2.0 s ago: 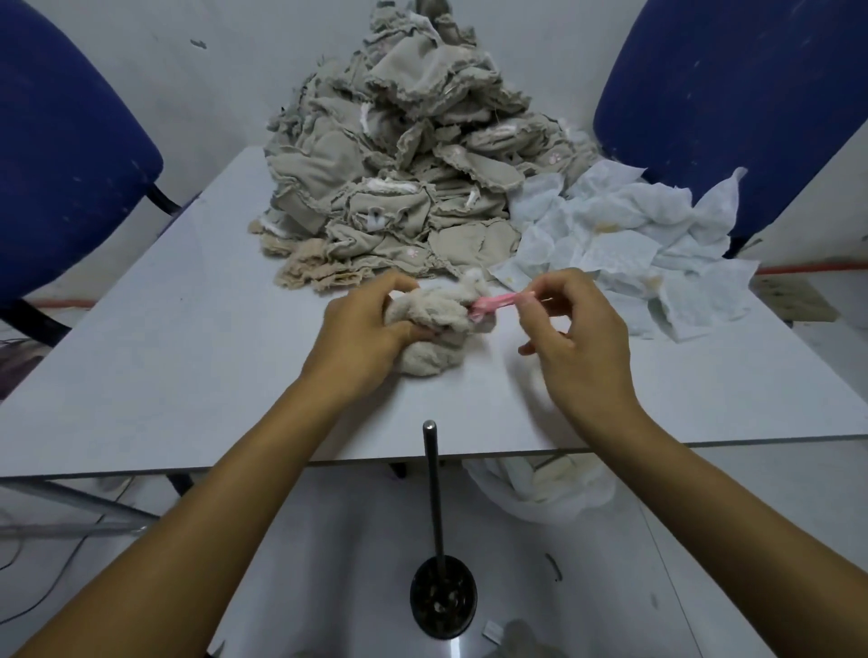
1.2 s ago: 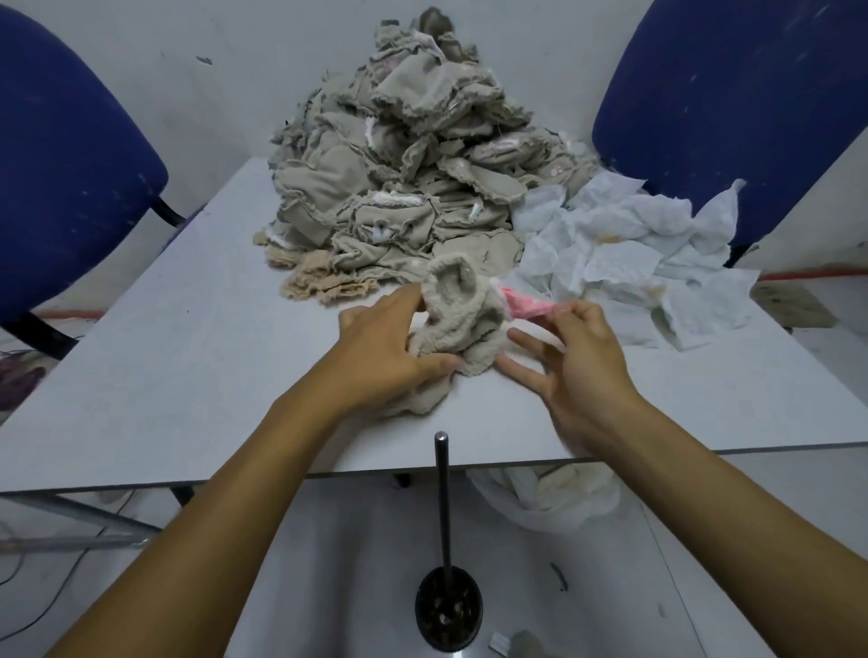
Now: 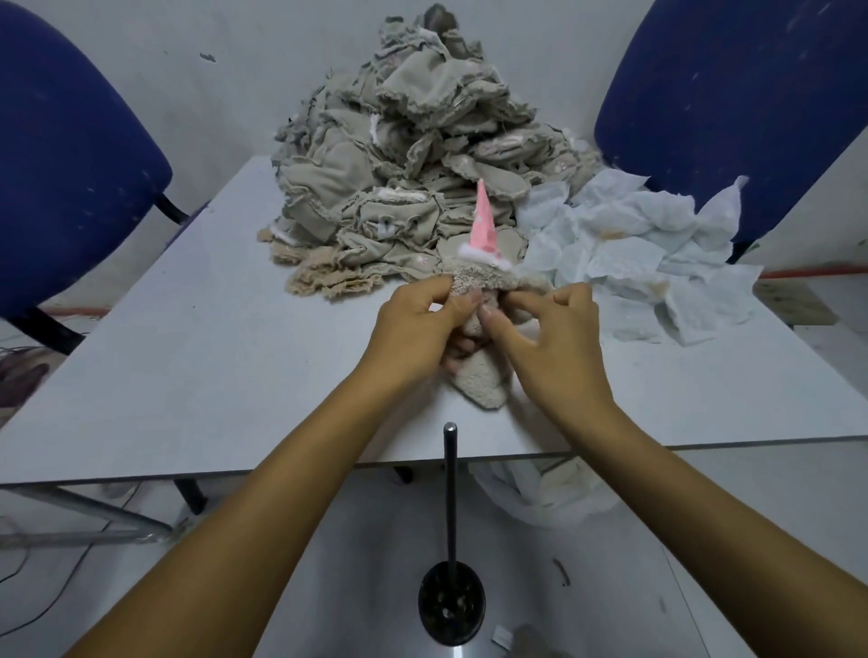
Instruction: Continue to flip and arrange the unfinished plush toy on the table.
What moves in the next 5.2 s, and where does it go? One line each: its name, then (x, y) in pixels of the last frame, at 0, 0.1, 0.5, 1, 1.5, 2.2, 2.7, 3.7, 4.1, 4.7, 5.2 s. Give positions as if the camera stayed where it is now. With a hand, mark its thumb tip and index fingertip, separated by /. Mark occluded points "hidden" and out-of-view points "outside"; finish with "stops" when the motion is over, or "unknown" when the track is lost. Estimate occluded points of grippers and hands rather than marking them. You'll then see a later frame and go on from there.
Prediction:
beige plush toy with pink hat: (481, 326) (478, 336) (475, 305) (395, 434) (442, 435) (433, 449) (439, 456) (431, 482) (442, 472) (435, 474) (427, 490)
left hand: (468, 295)/(469, 320) (463, 305)/(460, 330) (443, 350)/(448, 313) (365, 361)/(394, 352) (392, 465)/(429, 421) (403, 485)/(404, 452) (393, 499)/(417, 471) (460, 476)/(467, 440) (451, 508)/(442, 457) (450, 460)/(451, 438) (455, 492)/(424, 454)
right hand: (481, 311)/(492, 310) (478, 313)/(488, 316) (490, 323)/(500, 326) (427, 441)/(440, 448) (498, 428)/(483, 388) (470, 455)/(488, 380) (462, 465)/(470, 394) (499, 447)/(511, 465) (479, 486)/(496, 488) (476, 452)/(488, 458) (490, 467)/(493, 470)

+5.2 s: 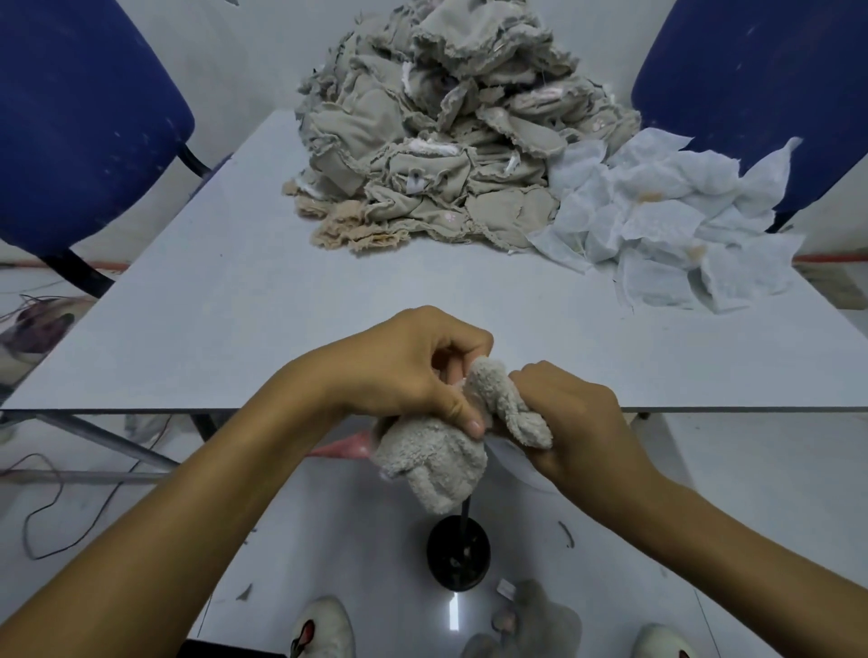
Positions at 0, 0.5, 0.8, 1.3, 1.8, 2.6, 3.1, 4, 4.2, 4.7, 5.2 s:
beige plush toy with pink hat: (454, 434) (465, 420) (456, 441) (467, 402) (469, 428) (470, 400) (466, 413) (453, 413) (448, 395) (449, 436) (485, 288)
left hand: (484, 435)/(456, 397) (493, 394)/(489, 371) (485, 434)/(483, 410) (498, 389)/(494, 354) (474, 406)/(467, 384) (499, 421)/(498, 373) (495, 423)/(486, 383) (443, 429)/(446, 396) (499, 383)/(499, 348) (452, 426)/(446, 421) (423, 251)/(421, 187)
right hand: (514, 419)/(520, 420) (515, 391)/(524, 399) (498, 432)/(515, 436) (527, 367)/(531, 354) (479, 440)/(495, 387) (495, 385)/(497, 357) (497, 426)/(509, 424) (492, 398)/(497, 384) (493, 373)/(505, 354) (464, 422)/(478, 413) (563, 255)/(576, 210)

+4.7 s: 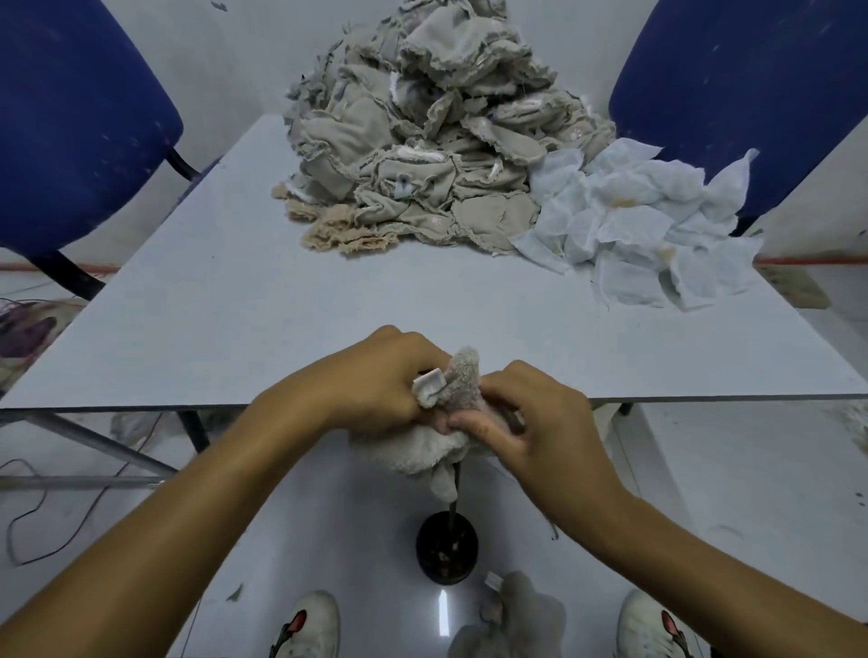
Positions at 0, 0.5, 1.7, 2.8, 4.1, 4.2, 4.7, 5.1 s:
beige plush toy with pink hat: (437, 427) (466, 290) (516, 340) (478, 359) (482, 362) (477, 362) (480, 362) (490, 345)
small white fabric pouch: (628, 282) hidden hidden (520, 302) (518, 314) (515, 317) (510, 304) (494, 298)
left hand: (440, 419)/(434, 413) (411, 254)/(409, 194) (518, 296)/(502, 306) (485, 296)/(495, 282) (484, 305)/(504, 299) (478, 295)/(495, 289) (490, 297)/(510, 289) (485, 313)/(506, 268)
right hand: (450, 414)/(464, 405) (541, 257)/(552, 216) (591, 256)/(585, 249) (507, 309)/(517, 298) (497, 312)/(497, 303) (488, 309)/(479, 302) (493, 317)/(516, 295) (500, 310)/(516, 264)

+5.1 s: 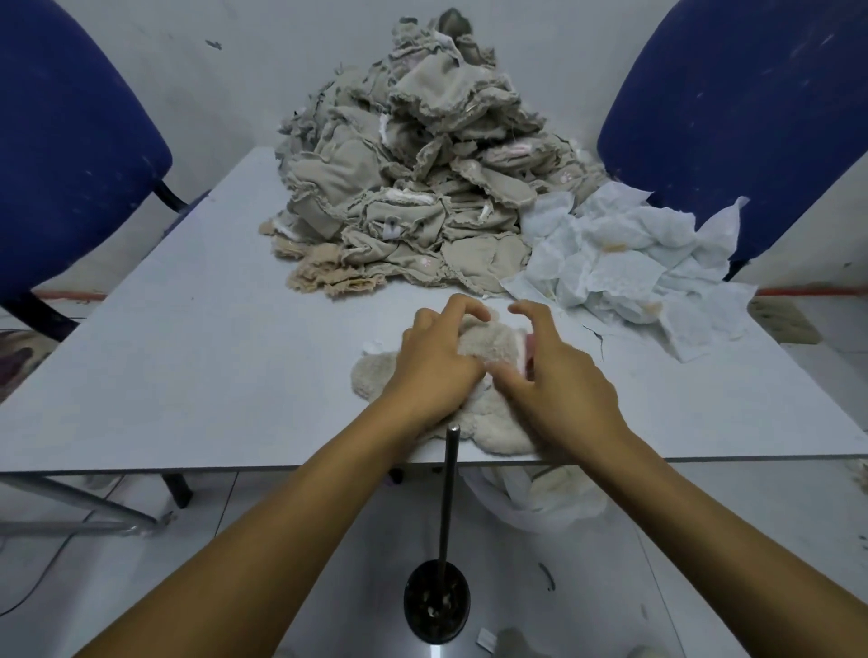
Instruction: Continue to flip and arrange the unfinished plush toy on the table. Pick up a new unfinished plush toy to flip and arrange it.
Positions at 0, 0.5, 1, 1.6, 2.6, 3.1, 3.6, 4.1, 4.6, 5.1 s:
beige plush toy with pink hat: (481, 387) (472, 385) (460, 359) (463, 331) (392, 577) stops
inside-out beige plush toy: (486, 261) (486, 261) (486, 261) (486, 261) (486, 261) (486, 261) (467, 256) (466, 310) (463, 334) (435, 354)
small white fabric pouch: (482, 356) (459, 349) (467, 341) (479, 328) hidden hidden hidden hidden hidden hidden
left hand: (475, 365)/(497, 319) (475, 360)/(494, 310) (451, 341)/(462, 265) (451, 296)/(432, 277) (402, 232)/(409, 244) (455, 334)/(464, 298) (436, 326)/(443, 273) (472, 306)/(455, 304) (448, 303)/(447, 278) (434, 283)/(425, 273)
right hand: (491, 361)/(507, 313) (496, 343)/(493, 298) (482, 330)/(499, 236) (502, 250)/(524, 203) (531, 238)/(513, 247) (465, 324)/(470, 266) (463, 305)/(473, 299) (450, 346)/(485, 283) (482, 305)/(484, 283) (453, 353)/(444, 311)

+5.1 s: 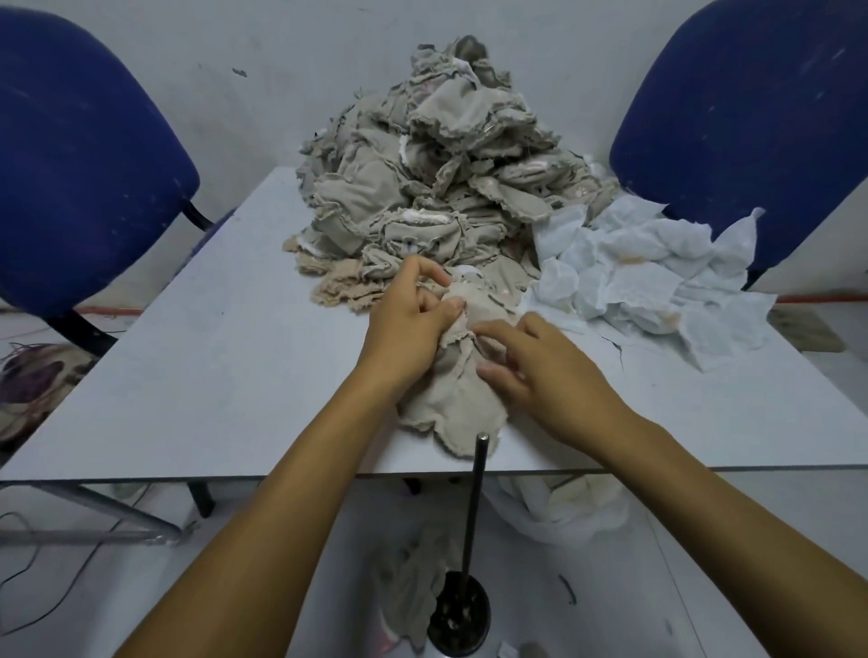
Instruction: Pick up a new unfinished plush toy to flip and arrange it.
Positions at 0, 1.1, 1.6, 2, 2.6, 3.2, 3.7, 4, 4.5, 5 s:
inside-out beige plush toy: (461, 366) (491, 402) (498, 389) (493, 390) (482, 448) (481, 462) (476, 482) (477, 482) (485, 424) (493, 409)
left hand: (456, 297)/(448, 288) (487, 351)/(475, 376) (487, 379)/(492, 382) (480, 401)/(471, 398) (470, 447)/(445, 436) (460, 456)/(435, 442) (459, 476)/(443, 467) (446, 509)/(444, 481) (463, 443)/(478, 407) (473, 438)/(460, 408)
right hand: (475, 364)/(466, 324) (482, 421)/(516, 394) (486, 426)/(520, 405) (506, 389)/(513, 389) (509, 441)/(506, 443) (497, 450)/(507, 440) (496, 481)/(501, 485) (500, 501)/(503, 499) (513, 453)/(502, 425) (495, 420)/(502, 400)

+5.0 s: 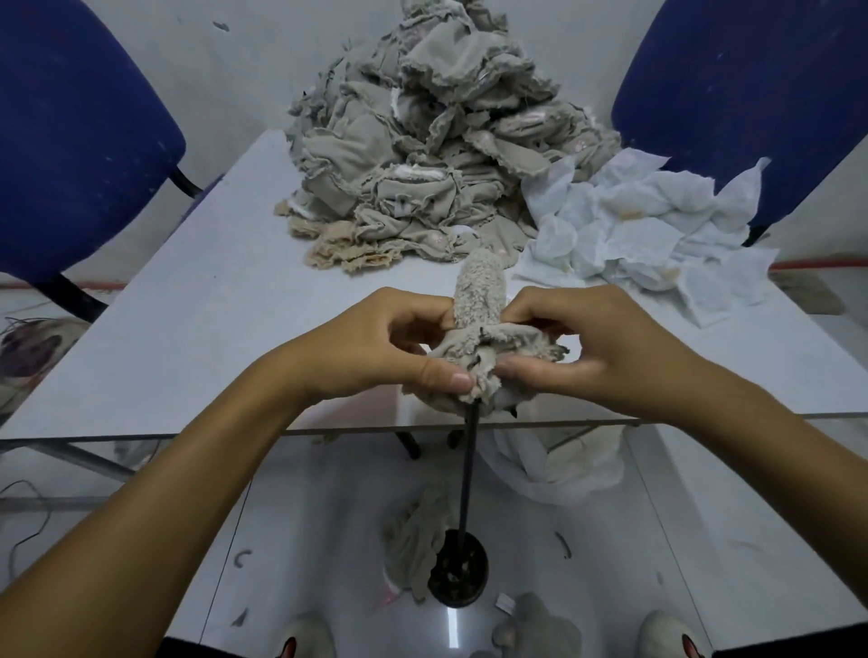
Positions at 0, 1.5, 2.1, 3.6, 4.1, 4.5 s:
inside-out beige plush toy: (484, 342) (478, 344) (498, 342) (487, 329) (510, 333) (515, 323)
left hand: (467, 383)/(455, 359) (468, 316)/(451, 330) (505, 317)/(492, 326) (487, 313)/(482, 308) (503, 337)/(506, 324) (497, 323)/(503, 314)
right hand: (490, 366)/(496, 346) (485, 348)/(465, 345) (503, 313)/(535, 331) (492, 308)/(504, 326) (503, 307)/(518, 324) (512, 303)/(501, 325)

